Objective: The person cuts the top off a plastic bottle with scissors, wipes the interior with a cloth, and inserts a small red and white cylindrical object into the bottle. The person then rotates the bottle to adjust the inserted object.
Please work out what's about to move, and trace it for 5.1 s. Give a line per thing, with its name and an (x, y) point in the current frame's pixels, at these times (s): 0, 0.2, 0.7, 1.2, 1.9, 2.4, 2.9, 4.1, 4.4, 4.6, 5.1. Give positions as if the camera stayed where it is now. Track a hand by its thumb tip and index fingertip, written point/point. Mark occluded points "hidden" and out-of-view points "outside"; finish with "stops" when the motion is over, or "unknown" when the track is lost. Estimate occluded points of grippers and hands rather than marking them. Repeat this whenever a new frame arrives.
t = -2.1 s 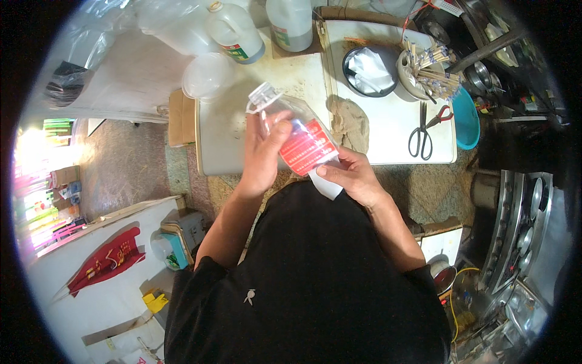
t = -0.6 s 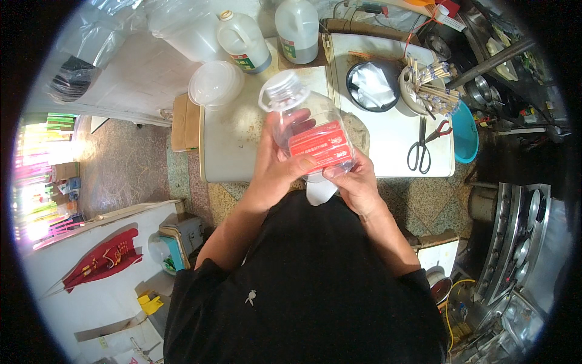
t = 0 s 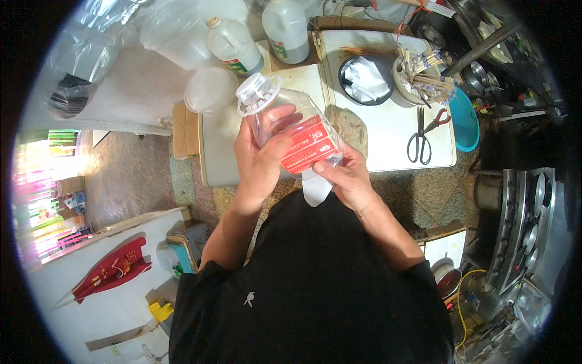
clear plastic bottle: (289, 124) (283, 129) (267, 135) (279, 133) (284, 136) (289, 145) (290, 124) (327, 92) (324, 105) (328, 104) (319, 98)
red and white paper roll: (306, 145) (300, 145) (295, 151) (305, 154) (295, 146) (298, 156) (296, 140) (312, 116) (311, 120) (314, 118) (308, 114)
left hand: (287, 136)/(273, 103) (274, 138)/(264, 101) (213, 161)/(248, 97) (226, 161)/(269, 92) (254, 116)/(281, 111) (261, 117)/(282, 119) (267, 110)/(277, 103) (298, 143)/(291, 112) (297, 152)/(288, 117) (302, 149)/(293, 114) (307, 151)/(302, 118)
right hand: (314, 165)/(313, 136) (309, 165)/(310, 135) (293, 180)/(308, 141) (308, 171)/(330, 134) (314, 165)/(314, 150) (318, 184)/(311, 162) (314, 173)/(309, 149) (324, 132)/(340, 67) (307, 142)/(353, 69) (308, 144)/(359, 71) (289, 145)/(350, 63)

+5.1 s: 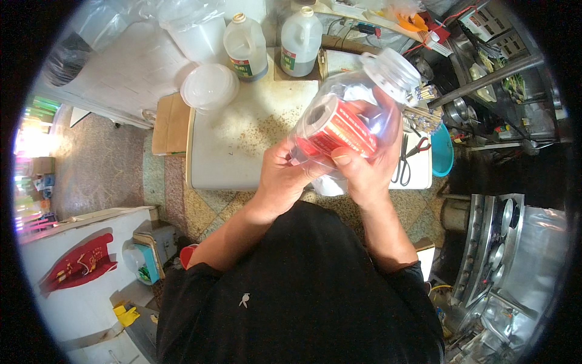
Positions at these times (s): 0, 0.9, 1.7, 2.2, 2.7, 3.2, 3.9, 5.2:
clear plastic bottle: (349, 116) (342, 115) (346, 115) (335, 112) (334, 117) (323, 121) (330, 121) (304, 107)
red and white paper roll: (336, 129) (334, 131) (333, 132) (322, 139) (320, 133) (309, 134) (313, 141) (300, 130)
left hand: (327, 162)/(325, 132) (319, 167)/(325, 145) (318, 162)/(324, 150) (301, 168)/(312, 150) (317, 161)/(314, 135) (303, 163)/(310, 144) (291, 185)/(295, 145) (283, 119)/(302, 116)
right hand: (328, 154)/(376, 91) (352, 122)/(365, 85) (360, 119)/(358, 90) (344, 114)/(349, 88) (346, 137)/(355, 85) (307, 148)/(340, 100) (373, 133)/(328, 72) (316, 117)/(318, 97)

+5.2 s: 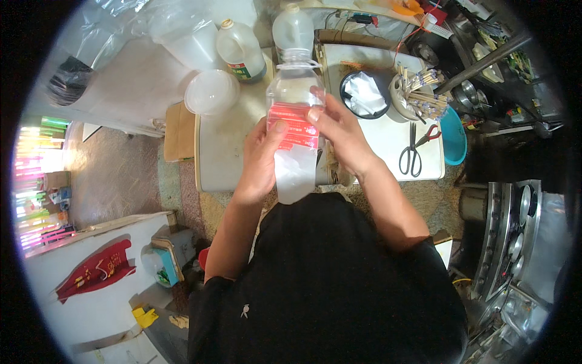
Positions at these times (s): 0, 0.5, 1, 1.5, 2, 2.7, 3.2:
clear plastic bottle: (296, 103) (316, 101) (321, 86) (313, 87) (316, 82) (313, 78) (310, 78)
red and white paper roll: (294, 126) (314, 119) (321, 105) (313, 107) (316, 107) (312, 103) (308, 103)
left hand: (274, 118)/(296, 112) (311, 131)/(310, 120) (312, 132)/(315, 125) (306, 136)/(310, 129) (308, 139)/(313, 134) (308, 126)/(310, 116) (304, 126)/(306, 117)
right hand: (307, 112)/(312, 91) (322, 89)/(319, 86) (330, 69)/(322, 65) (321, 69)/(315, 65) (322, 63)/(313, 56) (320, 83)/(314, 41) (313, 89)/(313, 46)

